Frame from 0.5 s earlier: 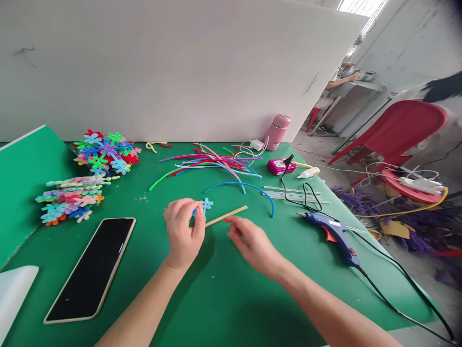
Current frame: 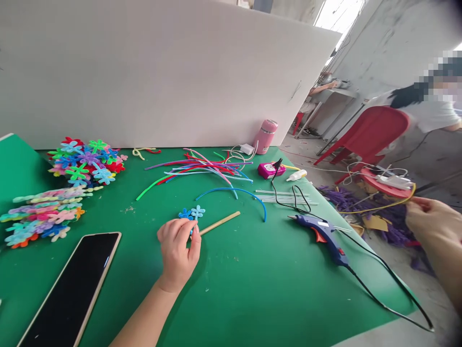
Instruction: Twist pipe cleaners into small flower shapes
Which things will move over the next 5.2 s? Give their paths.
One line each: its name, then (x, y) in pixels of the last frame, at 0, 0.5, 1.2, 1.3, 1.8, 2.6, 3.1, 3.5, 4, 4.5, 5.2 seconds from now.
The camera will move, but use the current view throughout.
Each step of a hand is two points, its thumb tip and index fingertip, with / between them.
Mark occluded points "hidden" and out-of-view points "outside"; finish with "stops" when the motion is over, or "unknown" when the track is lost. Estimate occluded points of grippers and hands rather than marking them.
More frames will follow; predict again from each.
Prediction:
long blue pipe cleaner: (238, 190) (238, 190) (237, 192) (237, 191) (237, 188) (223, 230) (228, 253) (226, 222) (231, 222) (234, 216) (210, 183)
left hand: (195, 228)/(199, 224) (205, 231)/(207, 226) (212, 236)/(213, 225) (212, 235)/(212, 225) (211, 234)/(211, 228) (206, 221)/(217, 228) (226, 246)/(240, 253) (215, 240)/(225, 240) (210, 237)/(213, 241) (205, 233)/(207, 242) (195, 226)/(203, 228)
right hand: (401, 193)/(408, 196) (375, 192)/(405, 185) (254, 199)/(249, 189) (254, 199)/(251, 189) (250, 201)/(248, 191) (236, 224)/(226, 222) (225, 219)/(233, 190) (229, 217)/(236, 194) (232, 213)/(224, 203) (234, 212)/(222, 203) (222, 220)/(213, 215)

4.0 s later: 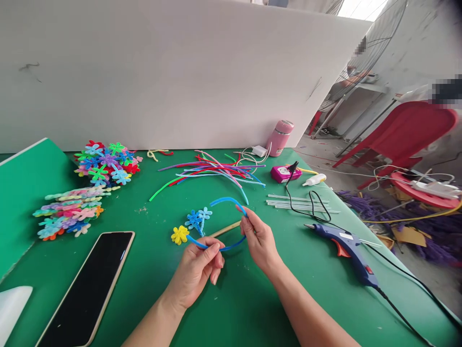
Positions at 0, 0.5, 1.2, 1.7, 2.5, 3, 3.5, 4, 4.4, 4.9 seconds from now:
long blue pipe cleaner: (244, 234) (248, 227) (222, 189) (228, 185) (223, 191) (223, 192) (241, 198) (256, 197) (258, 205) (265, 204)
left hand: (220, 244)/(223, 248) (215, 240)/(217, 249) (205, 231)/(213, 234) (218, 234)/(226, 240) (227, 246)/(233, 261) (230, 248)/(232, 265) (236, 254)/(235, 276) (235, 250)/(236, 265) (236, 252)/(235, 272) (236, 253)/(234, 273)
right hand: (243, 219)/(235, 208) (245, 218)/(233, 208) (232, 227)/(223, 221) (240, 209)/(236, 228) (238, 220)/(235, 238) (235, 224)/(231, 237) (228, 240)/(221, 223) (225, 237)/(222, 229) (253, 211)/(252, 201) (263, 204)/(268, 195)

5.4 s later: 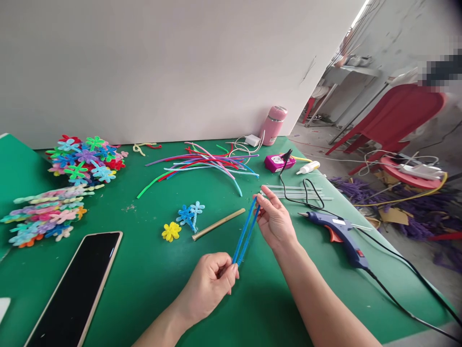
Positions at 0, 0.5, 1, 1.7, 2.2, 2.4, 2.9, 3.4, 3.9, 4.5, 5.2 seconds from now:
long blue pipe cleaner: (258, 197) (221, 167) (215, 173) (207, 175) (208, 174) (211, 173) (236, 179) (239, 177) (243, 184) (259, 192) (242, 186)
left hand: (238, 265)/(233, 287) (218, 229)/(222, 242) (218, 235)/(226, 243) (220, 235)/(227, 244) (220, 235)/(226, 244) (220, 236)/(224, 246) (225, 243)/(227, 257) (220, 238)/(225, 255) (227, 245)/(224, 260) (231, 255)/(227, 273) (242, 268)/(228, 284)
right hand: (258, 196)/(263, 187) (249, 198)/(244, 193) (220, 221)/(217, 223) (219, 224)/(214, 224) (218, 226)/(214, 227) (219, 226)/(214, 227) (216, 232)/(212, 227) (219, 227)/(217, 225) (227, 216)/(225, 211) (259, 190)/(264, 180) (241, 184)/(247, 176)

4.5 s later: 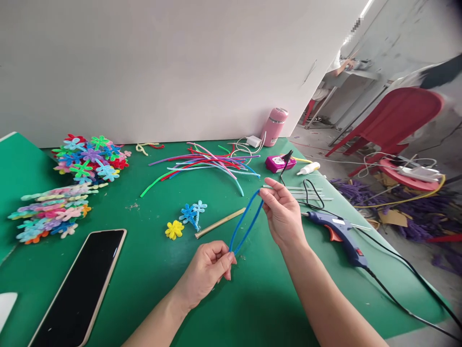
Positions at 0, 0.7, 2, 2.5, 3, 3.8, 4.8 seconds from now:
long blue pipe cleaner: (261, 191) (245, 184) (250, 197) (257, 199) (236, 184) (239, 189) (214, 209)
left hand: (234, 252)/(230, 269) (244, 264)/(232, 280) (243, 277)/(229, 289) (248, 281)/(238, 298) (236, 254)/(236, 271) (244, 265)/(239, 285) (221, 238)/(226, 246)
right hand: (262, 189)/(266, 179) (243, 183)/(250, 175) (246, 196)/(244, 213) (258, 188)/(243, 194) (244, 195)/(223, 200) (241, 199)/(233, 206) (215, 220)/(207, 229)

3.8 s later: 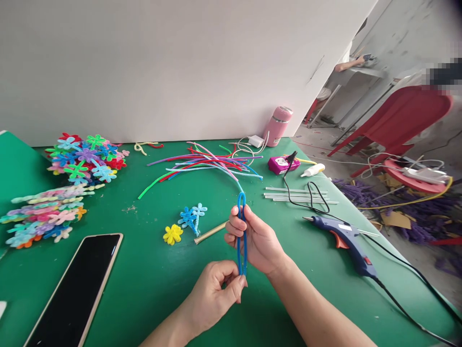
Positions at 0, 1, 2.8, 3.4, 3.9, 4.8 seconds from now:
long blue pipe cleaner: (242, 194) (215, 214) (213, 210) (211, 211) (214, 244) (210, 238)
left hand: (246, 276)/(241, 298) (222, 246)/(228, 255) (215, 241)/(226, 251) (214, 240)/(226, 255) (213, 240)/(219, 262) (211, 236)/(217, 243)
right hand: (243, 205)/(235, 212) (216, 227)/(207, 235) unknown

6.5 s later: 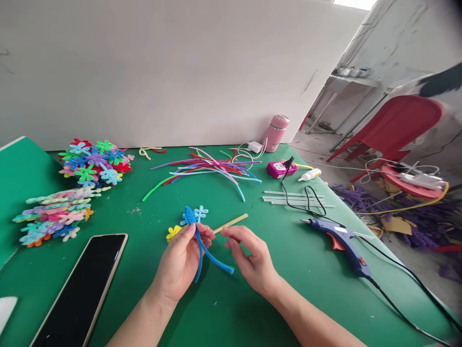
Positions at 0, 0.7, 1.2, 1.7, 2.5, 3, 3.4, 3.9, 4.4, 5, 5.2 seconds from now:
long blue pipe cleaner: (188, 210) (227, 229) (228, 241) (235, 233) (253, 214) (257, 210) (263, 209) (227, 237) stops
left hand: (199, 224)/(206, 230) (224, 245)/(230, 259) (231, 253)/(241, 268) (234, 259)/(241, 274) (242, 270)/(241, 293) (239, 265)/(233, 287) (224, 245)/(243, 269) (225, 245)/(234, 256) (224, 244)/(233, 256) (224, 245)/(229, 260) (222, 245)/(226, 262)
right hand: (231, 244)/(219, 234) (225, 230)/(215, 238) (229, 232)/(221, 244) (235, 225)/(229, 233) (255, 206)/(248, 212) (259, 202)/(253, 208) (265, 201)/(260, 207) (224, 239)/(215, 244) (228, 237)/(222, 240) (225, 237)/(220, 242) (228, 235)/(219, 230)

